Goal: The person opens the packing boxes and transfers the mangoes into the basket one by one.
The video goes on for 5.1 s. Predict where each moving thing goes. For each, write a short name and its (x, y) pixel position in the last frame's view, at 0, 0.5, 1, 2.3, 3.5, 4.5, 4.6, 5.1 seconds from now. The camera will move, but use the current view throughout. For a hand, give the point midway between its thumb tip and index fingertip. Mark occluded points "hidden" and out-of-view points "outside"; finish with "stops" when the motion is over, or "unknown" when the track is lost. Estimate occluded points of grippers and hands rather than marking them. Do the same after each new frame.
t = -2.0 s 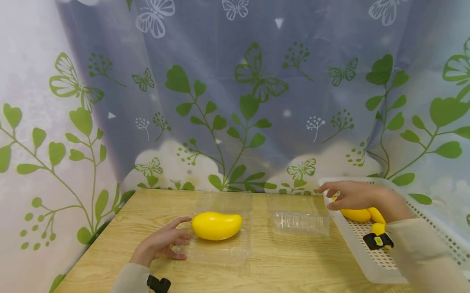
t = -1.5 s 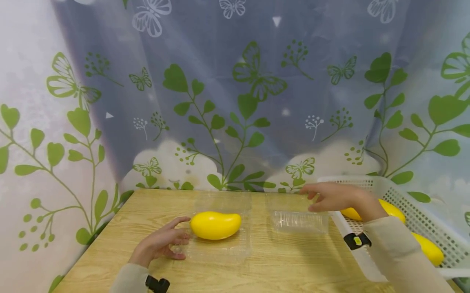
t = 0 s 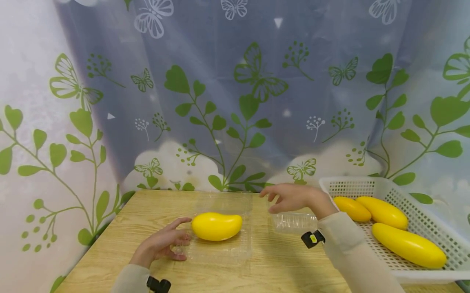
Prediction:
right hand: (262, 201) (255, 204) (243, 206) (226, 215) (220, 223) stops

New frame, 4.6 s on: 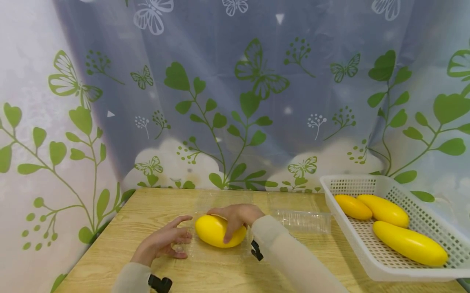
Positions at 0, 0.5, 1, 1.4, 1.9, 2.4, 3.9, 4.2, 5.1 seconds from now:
large yellow mango: (220, 230) (222, 230) (223, 227) (224, 226) (226, 225) (230, 232) (233, 231) (236, 229) (246, 226)
right hand: (216, 223) (218, 223) (219, 220) (220, 219) (222, 218) (226, 220) (233, 219) (236, 217) (246, 213)

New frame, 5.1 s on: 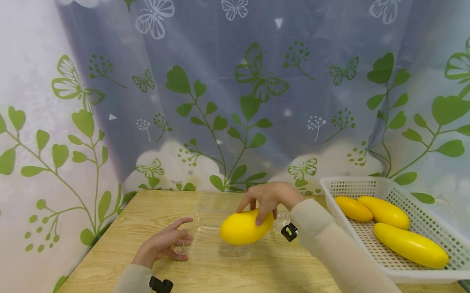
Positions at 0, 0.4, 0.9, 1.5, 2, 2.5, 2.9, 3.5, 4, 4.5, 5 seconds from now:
large yellow mango: (246, 227) (250, 226) (252, 224) (255, 224) (261, 221) (268, 217) (273, 216) (274, 216) (275, 215) (280, 211) (291, 208)
right hand: (246, 214) (249, 213) (252, 212) (256, 212) (261, 209) (268, 206) (272, 204) (273, 204) (274, 203) (279, 201) (290, 197)

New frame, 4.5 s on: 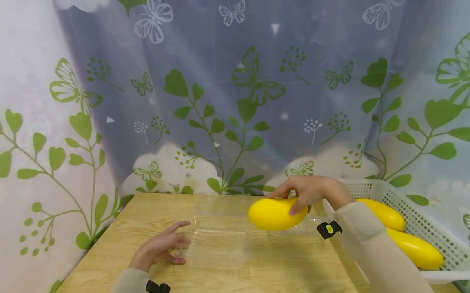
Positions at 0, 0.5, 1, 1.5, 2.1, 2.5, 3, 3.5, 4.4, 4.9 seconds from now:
large yellow mango: (278, 213) (288, 209) (300, 206) (310, 206) (322, 206) (330, 206) (339, 206) (345, 207) (355, 208) (365, 208)
right hand: (277, 203) (287, 199) (297, 196) (306, 196) (318, 196) (326, 196) (334, 195) (340, 196) (350, 197) (359, 196)

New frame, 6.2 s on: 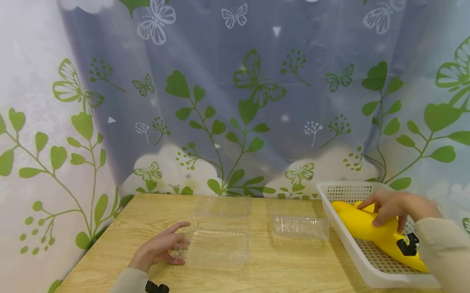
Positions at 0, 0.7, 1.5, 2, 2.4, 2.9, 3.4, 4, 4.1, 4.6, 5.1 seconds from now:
large yellow mango: (367, 224) (366, 227) (366, 230) (367, 233) (367, 235) (368, 237) (369, 238) (370, 240) (370, 240) (369, 244) (369, 244)
right hand: (358, 211) (355, 214) (353, 218) (352, 221) (354, 222) (355, 223) (357, 225) (358, 225) (358, 226) (362, 228) (363, 230)

